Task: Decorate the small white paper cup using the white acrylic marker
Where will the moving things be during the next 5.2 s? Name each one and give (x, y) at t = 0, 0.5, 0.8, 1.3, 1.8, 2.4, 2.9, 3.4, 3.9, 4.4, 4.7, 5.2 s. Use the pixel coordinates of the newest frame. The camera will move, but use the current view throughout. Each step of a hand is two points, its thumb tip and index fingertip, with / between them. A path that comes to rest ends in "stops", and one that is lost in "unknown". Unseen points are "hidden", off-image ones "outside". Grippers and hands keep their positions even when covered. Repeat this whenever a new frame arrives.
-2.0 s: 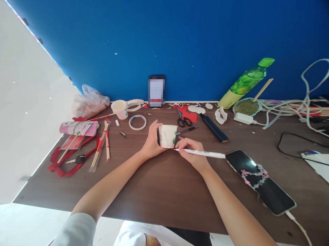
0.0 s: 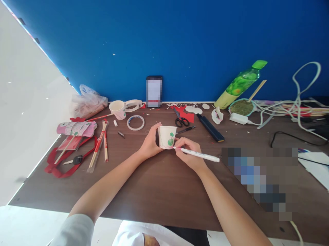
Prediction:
white acrylic marker: (197, 154) (198, 154) (197, 154) (199, 153) (198, 152) (200, 150) (199, 149) (195, 155) (195, 157) (194, 160) (189, 161) (187, 160)
left hand: (171, 148)/(161, 124) (171, 148)/(161, 124) (171, 148)/(161, 124) (171, 149)/(163, 125) (172, 149)/(163, 123) (171, 147)/(161, 123) (163, 145)/(160, 120) (169, 143)/(165, 123) (166, 143)/(166, 125) stops
right hand: (175, 149)/(178, 151) (176, 149)/(179, 151) (176, 149)/(178, 151) (176, 147)/(180, 151) (174, 147)/(179, 150) (178, 145)/(183, 148) (184, 137)/(182, 141) (174, 147)/(175, 146) (173, 147)/(176, 149) (174, 149)/(175, 151) (171, 150)/(171, 153) (170, 149)/(170, 152)

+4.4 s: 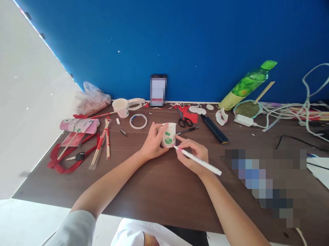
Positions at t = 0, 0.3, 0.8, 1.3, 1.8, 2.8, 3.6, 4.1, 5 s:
white acrylic marker: (198, 161) (192, 162) (191, 160) (191, 159) (193, 159) (197, 155) stops

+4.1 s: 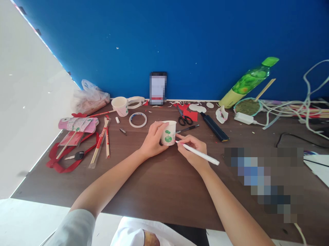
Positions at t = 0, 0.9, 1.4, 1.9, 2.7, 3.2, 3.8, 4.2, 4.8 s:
white acrylic marker: (197, 153) (199, 152) (200, 151) (200, 152) (200, 150) (200, 149) (203, 149) (200, 149) (196, 155)

